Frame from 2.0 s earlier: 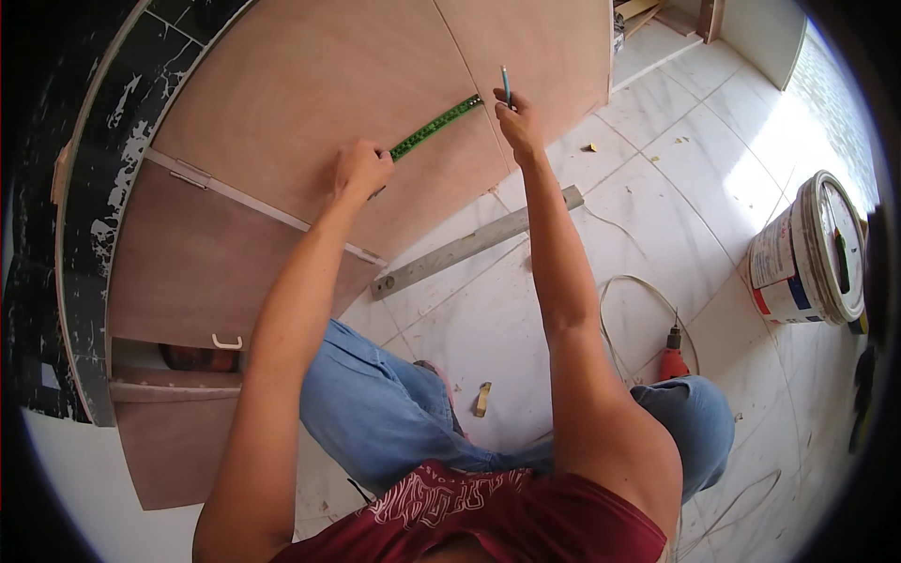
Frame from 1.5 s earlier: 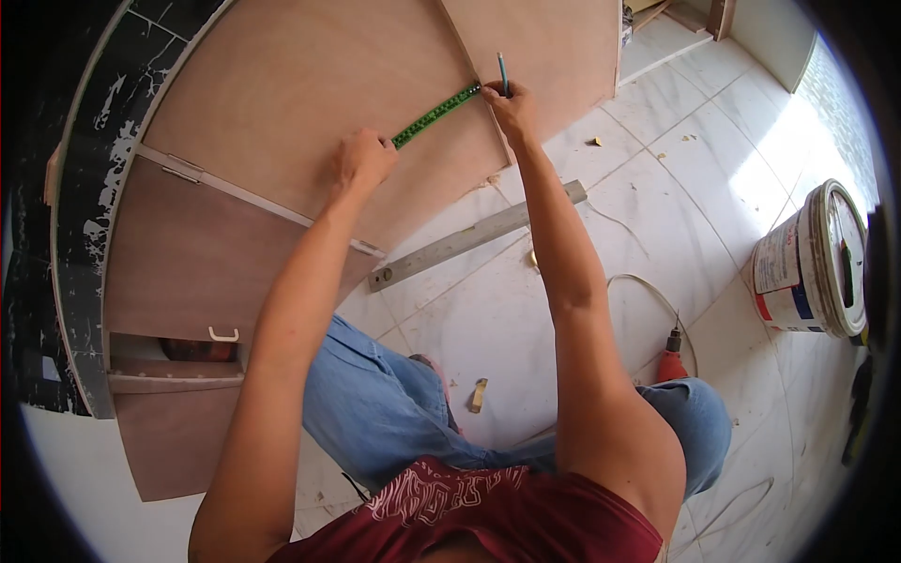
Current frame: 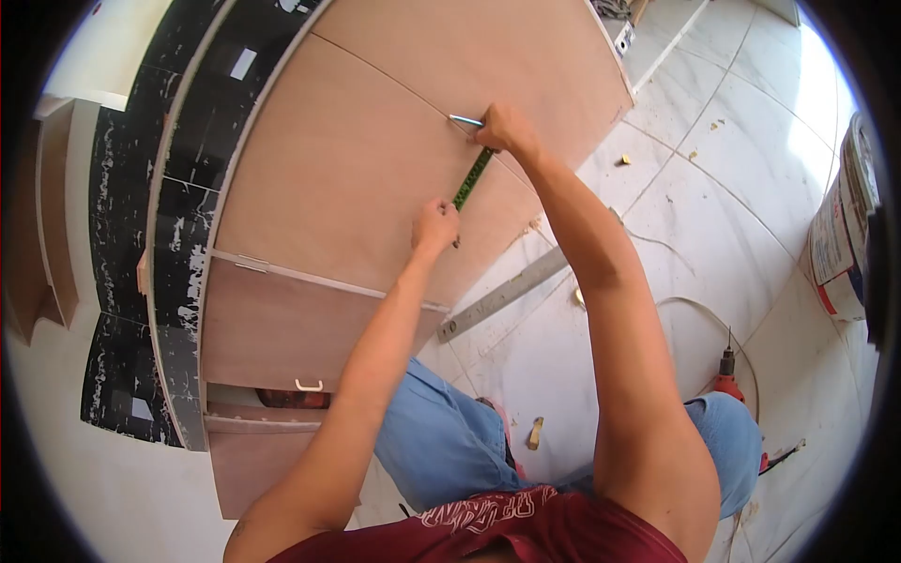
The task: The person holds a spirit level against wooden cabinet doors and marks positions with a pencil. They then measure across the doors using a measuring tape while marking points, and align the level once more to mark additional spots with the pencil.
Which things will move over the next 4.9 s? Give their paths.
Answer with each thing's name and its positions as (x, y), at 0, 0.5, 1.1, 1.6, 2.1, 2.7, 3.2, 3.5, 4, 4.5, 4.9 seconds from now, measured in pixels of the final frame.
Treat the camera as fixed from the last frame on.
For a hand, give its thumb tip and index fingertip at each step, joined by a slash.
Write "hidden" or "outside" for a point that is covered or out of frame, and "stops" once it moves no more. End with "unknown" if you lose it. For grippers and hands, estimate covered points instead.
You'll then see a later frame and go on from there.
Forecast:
green tape measure: (455, 208) (413, 264) (399, 253) (399, 254) (399, 265) (390, 261) stops
blue pencil: (467, 121) (473, 118) (474, 115) (488, 111) (471, 124) (462, 112) (449, 109) (450, 107) (439, 114) (441, 110) (476, 119)
light plywood cabinet door: (493, 63) (494, 51) (502, 70) (517, 79) (516, 78) (515, 79) (519, 84) (522, 83) (521, 86) (486, 47) (493, 56)
left hand: (454, 204)/(448, 210) (419, 254)/(419, 263) (399, 249)/(394, 252) (401, 251)/(398, 254) (403, 264)/(400, 264) (393, 258)/(390, 258) stops
right hand: (475, 139)/(486, 134) (476, 139)/(491, 134) (475, 136)/(490, 136) (473, 137)/(492, 134) (464, 139)/(484, 129) (455, 127)/(472, 117) (452, 121)/(465, 109) (453, 121)/(461, 112) (446, 119)/(452, 112) (447, 119)/(458, 112) (473, 124)/(483, 121)

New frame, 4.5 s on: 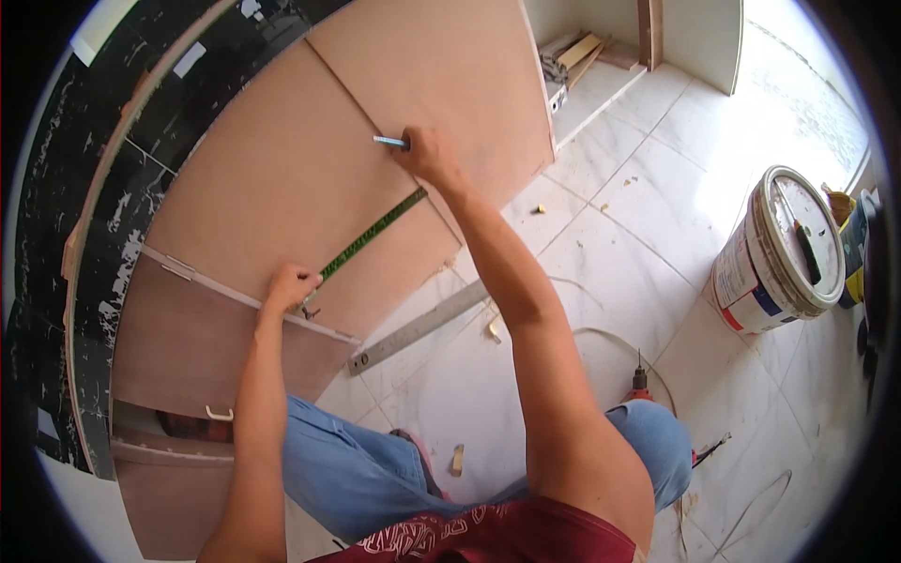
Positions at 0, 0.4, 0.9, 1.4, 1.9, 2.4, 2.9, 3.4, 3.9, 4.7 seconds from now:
green tape measure: (314, 283) (312, 285) (321, 275) (322, 277) (339, 269) (328, 276) stops
blue pencil: (391, 142) (425, 155) (479, 156) (454, 186) (445, 178) (437, 172) (442, 177) (448, 175) (441, 179) (425, 173)
light plywood cabinet door: (448, 91) (456, 101) (466, 94) (458, 143) stops
right hand: (396, 151)/(406, 147) (422, 159)/(430, 158) (454, 160)/(462, 175) (419, 173)/(418, 185) (416, 184)/(417, 178) (414, 178)/(414, 176) (415, 172)/(412, 169) (414, 165)/(411, 165) (406, 191)/(405, 187) (398, 190)/(398, 185)

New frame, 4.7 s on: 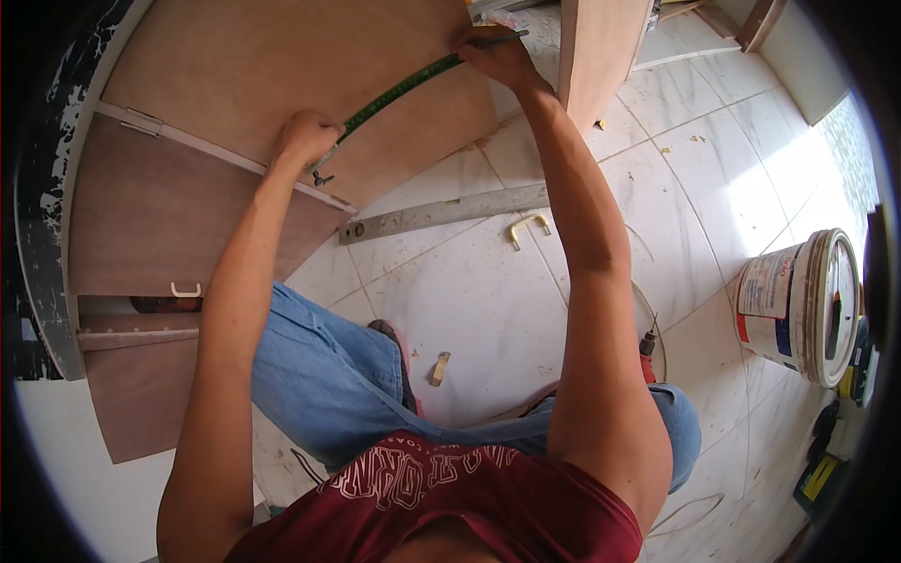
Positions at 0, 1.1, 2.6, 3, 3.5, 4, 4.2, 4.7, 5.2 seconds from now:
green tape measure: (339, 134) (339, 134) (374, 114) (442, 70) (473, 65) (467, 63) (471, 63) (458, 61) (452, 64)
blue pencil: (500, 38) (496, 37) (567, 59) (533, 41) (540, 32) (534, 27) (573, 46) (580, 59) (567, 44)
light plywood cabinet door: (602, 53) (602, 53) (602, 53) (602, 53) (611, 19) (571, 10) (578, 4) stops
left hand: (340, 129)/(331, 132) (341, 128)/(333, 131) (389, 95)/(386, 106) (459, 56)/(451, 60) (483, 60)/(476, 59) (479, 57)/(477, 53) (478, 59)/(473, 53) (469, 53)/(464, 46) (474, 52)/(470, 47)
right hand: (459, 47)/(459, 42) (459, 46)/(458, 43) (542, 73)/(524, 55) (503, 58)/(500, 48) (515, 47)/(513, 38) (517, 34)/(510, 34) (565, 28)/(538, 41) (564, 35)/(545, 38) (544, 31)/(535, 36)

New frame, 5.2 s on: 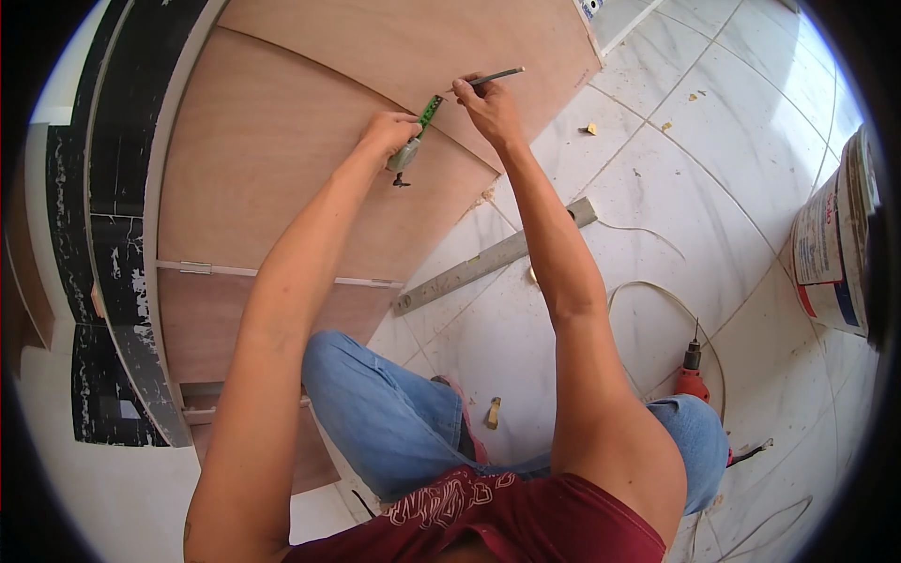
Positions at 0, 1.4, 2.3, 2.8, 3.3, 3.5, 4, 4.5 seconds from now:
green tape measure: (408, 146) (407, 149) (408, 147) (411, 192) (543, 249) (607, 232) hidden hidden
blue pencil: (489, 79) (470, 81) (463, 78) (461, 173) (591, 223) (644, 197) (799, 118) hidden
metal spirit level: (494, 256) (494, 256) (494, 256) (494, 256) (494, 256) (497, 251) (506, 252) (456, 237)
left hand: (419, 128)/(418, 122) (419, 129)/(416, 124) (418, 128)/(417, 125) (421, 155)/(428, 170) (528, 221)/(535, 203) (519, 244)/(528, 224) (506, 267)/(519, 232) (457, 258)/(478, 227)
right hand: (458, 82)/(459, 87) (443, 88)/(445, 88) (443, 88)/(444, 89) (440, 149)/(452, 137) (562, 211)/(569, 204) (616, 198)/(636, 195) unknown

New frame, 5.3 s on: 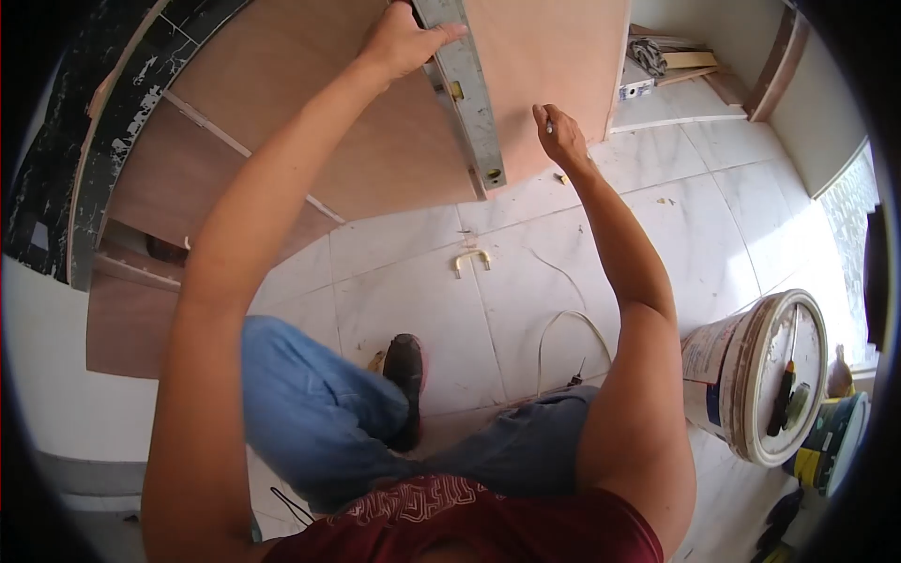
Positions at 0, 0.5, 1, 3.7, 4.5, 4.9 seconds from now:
blue pencil: (548, 124) (580, 131) (477, 110) hidden (499, 150) (499, 149)
metal spirit level: (460, 77) (423, 45) (423, 51) hidden (442, 45) (439, 38)
light plywood cabinet door: (546, 73) (557, 24) (541, 41) (522, 135) stops
left hand: (466, 32)/(453, 29) (449, 52)/(438, 29) (440, 34)/(417, 23) unknown
right hand: (537, 111)/(542, 115) (581, 137)/(575, 135) (475, 123)/(485, 112) unknown

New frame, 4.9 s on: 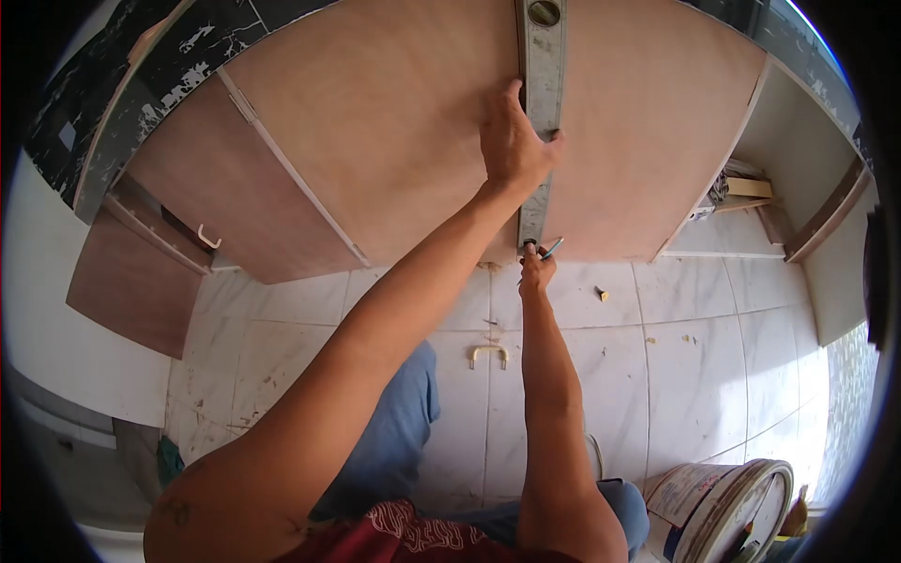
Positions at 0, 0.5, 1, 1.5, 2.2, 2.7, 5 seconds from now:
blue pencil: (552, 248) (550, 247) (551, 246) (550, 247) (550, 248) (552, 248) (578, 271)
metal spirit level: (541, 120) (530, 164) (532, 219) (534, 205) (527, 143) (526, 148) (545, 227)
right hand: (527, 243)/(534, 248) (527, 242)/(537, 249) (527, 246)/(536, 249) (528, 247)/(537, 250) (529, 246)/(537, 251) (530, 248)/(538, 252) (583, 261)/(569, 268)

